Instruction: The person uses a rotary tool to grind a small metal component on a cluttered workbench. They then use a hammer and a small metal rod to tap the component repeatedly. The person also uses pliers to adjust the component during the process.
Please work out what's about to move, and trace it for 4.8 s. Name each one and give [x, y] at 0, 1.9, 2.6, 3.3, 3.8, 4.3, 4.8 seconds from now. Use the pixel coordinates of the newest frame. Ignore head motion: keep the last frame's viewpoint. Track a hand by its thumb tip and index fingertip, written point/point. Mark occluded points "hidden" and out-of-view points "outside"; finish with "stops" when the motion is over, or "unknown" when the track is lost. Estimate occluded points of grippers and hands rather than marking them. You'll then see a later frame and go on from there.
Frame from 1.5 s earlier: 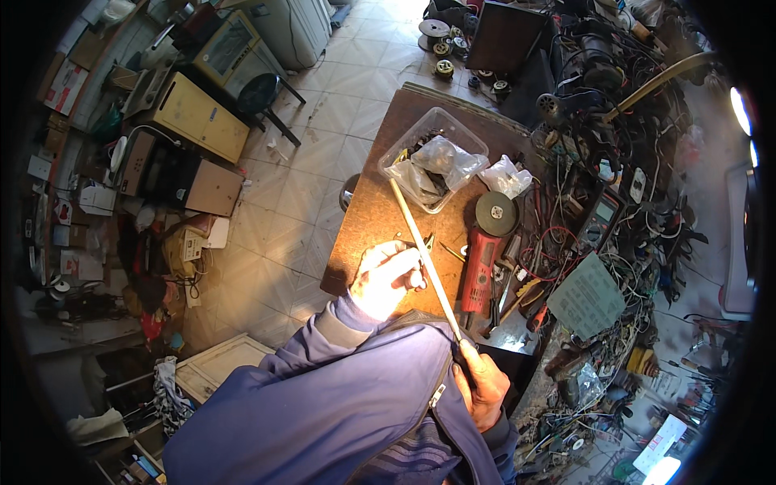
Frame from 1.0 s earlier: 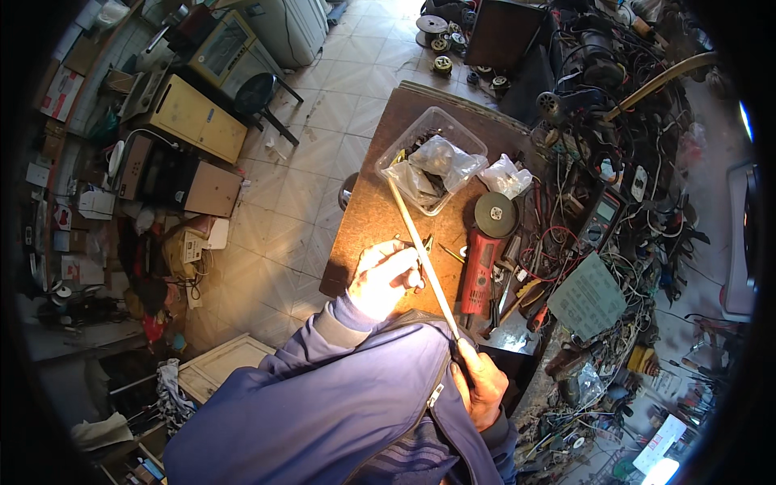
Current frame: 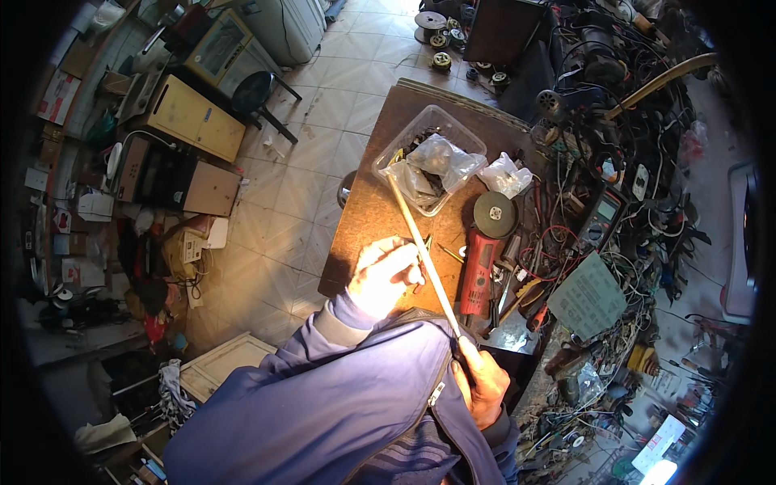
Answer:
round metal file with wooden handle: [436, 281] [426, 293] [464, 280] [448, 281] [401, 274] [316, 252] [350, 268]
small metal component: hidden hidden hidden [350, 248] [286, 274] [340, 239] [383, 269]
left hand: [412, 269]/[415, 257] [403, 267]/[406, 269] [395, 272]/[401, 281] [341, 253]/[353, 251] [283, 289]/[291, 275] [325, 240]/[341, 240] [371, 267]/[393, 262]
right hand: [453, 366]/[461, 340] [448, 376]/[457, 352] [467, 375]/[481, 351] [463, 372]/[471, 349] [433, 370]/[435, 342] [367, 306]/[369, 278] [377, 285]/[383, 276]

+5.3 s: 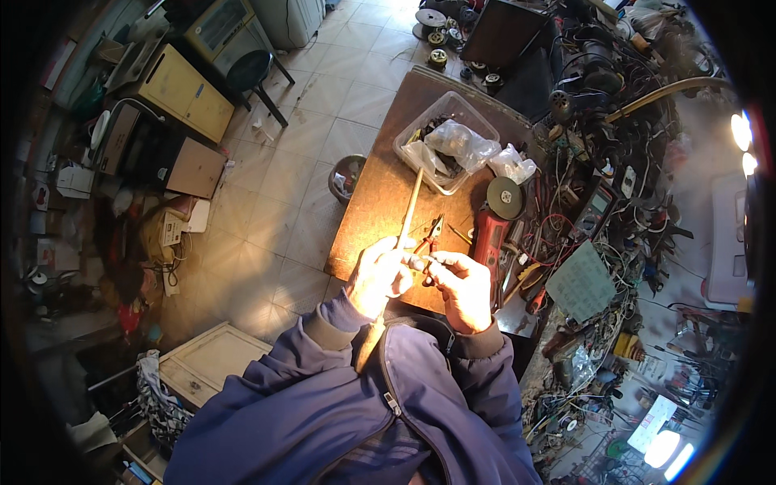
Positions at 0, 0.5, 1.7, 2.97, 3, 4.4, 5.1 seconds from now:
round metal file with wooden handle: [392, 269] [391, 277] [431, 236] [413, 249] stops
small metal component: [423, 262] [438, 258] [451, 280] [436, 289] stops
left hand: [398, 251]/[412, 241] [396, 262]/[408, 261] [425, 257]/[433, 264] [422, 270]/[423, 276] stops
right hand: [432, 268]/[432, 256] [436, 260]/[440, 253] [446, 280]/[451, 284] [429, 290]/[432, 296] [429, 291]/[432, 296] [428, 286]/[431, 295] [428, 283]/[432, 293]

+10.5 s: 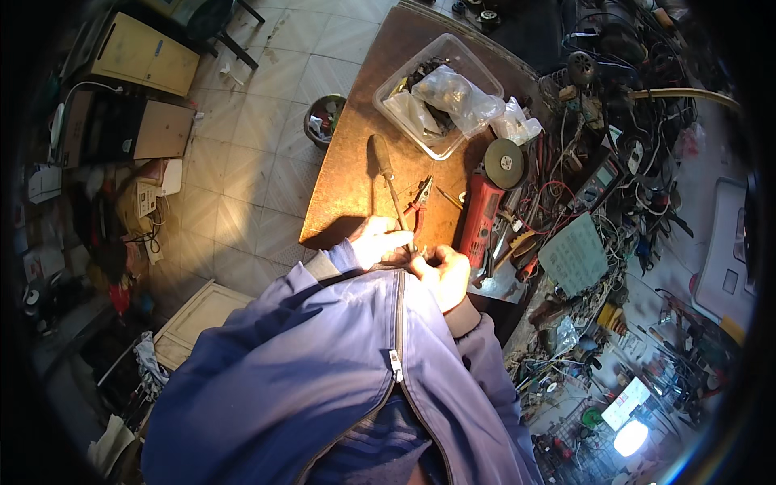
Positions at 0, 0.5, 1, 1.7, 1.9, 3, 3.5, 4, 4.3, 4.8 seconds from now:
round metal file with wooden handle: [399, 209] [399, 209] [398, 209] [402, 205] [398, 209] [388, 188] [440, 193] [472, 200] [474, 207] [454, 202]
small metal component: [423, 253] [423, 256] [424, 254] [446, 233] [465, 234] hidden [464, 240] [466, 246] [469, 245] [461, 243]
left hand: [407, 235]/[410, 239] [408, 234]/[408, 240] [408, 235]/[409, 240] [409, 230]/[416, 233] [405, 231]/[410, 233] [395, 204]/[397, 206] [465, 263]/[465, 230] [477, 255]/[474, 241] [478, 253]/[472, 241] [470, 250]/[462, 238]
right hand: [415, 258]/[423, 265] [414, 256]/[420, 266] [416, 256]/[423, 264] [436, 234]/[435, 243] [474, 238]/[467, 241] [525, 377]/[502, 366] [482, 235]/[465, 239] [494, 239]/[478, 240] [489, 234]/[469, 234] [477, 232]/[461, 235]

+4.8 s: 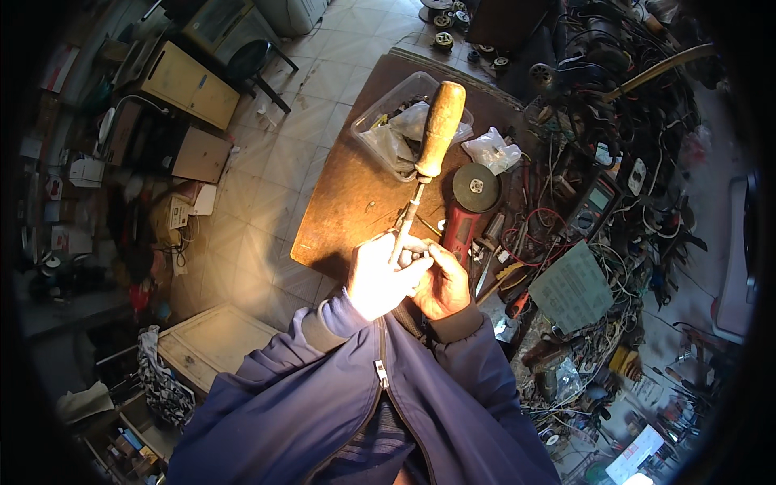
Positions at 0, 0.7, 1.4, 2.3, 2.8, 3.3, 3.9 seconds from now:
round metal file with wooden handle: [410, 215] [351, 212] [367, 224] stops
small metal component: [417, 255] [405, 268] [403, 289] [396, 278] [396, 275] [396, 276] [390, 269]
left hand: [425, 262]/[419, 250] [353, 219]/[364, 200] [361, 224]/[378, 227] stops
right hand: [434, 246]/[417, 247] [399, 275]/[398, 273] [393, 293]/[405, 298] [388, 284]/[402, 288] [389, 278]/[404, 283] [389, 281]/[403, 283] [386, 278]/[399, 279]

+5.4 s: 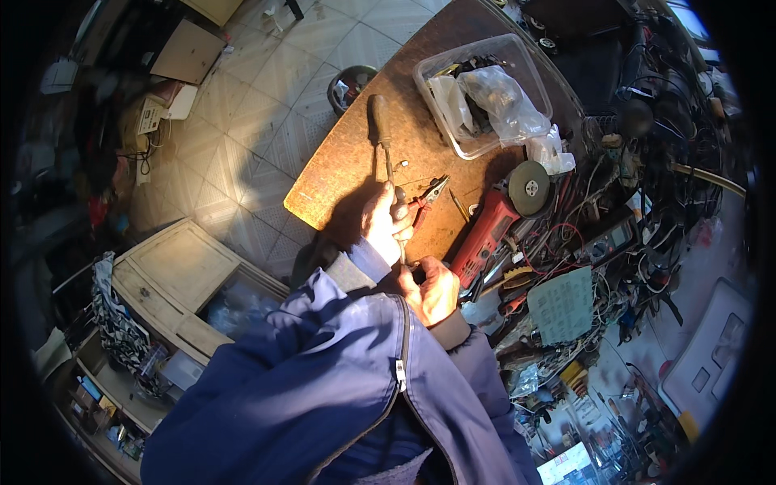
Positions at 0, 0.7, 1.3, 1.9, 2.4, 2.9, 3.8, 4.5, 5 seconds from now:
round metal file with wooden handle: [390, 183] [373, 155] [297, 292] [342, 274] [351, 292] [315, 203] [329, 202] [343, 189] [345, 182]
small metal component: [413, 266] [437, 253] [427, 236] [475, 255] [463, 275] [408, 252] [396, 256] [423, 251] [404, 236]
left hand: [386, 178]/[400, 192] [362, 151]/[389, 155] [306, 273]/[334, 257] [333, 288]/[348, 287] [343, 303]/[355, 302] [314, 209]/[328, 207] [349, 223]/[333, 196] [366, 202]/[376, 200] [369, 215]/[374, 209]
right hand: [401, 266]/[415, 268] [454, 253]/[444, 253] [438, 240]/[429, 237] [494, 259]/[468, 257] [480, 282]/[457, 276] [397, 256]/[403, 250] [388, 254]/[395, 249] [416, 253]/[422, 247] [399, 242]/[404, 234]

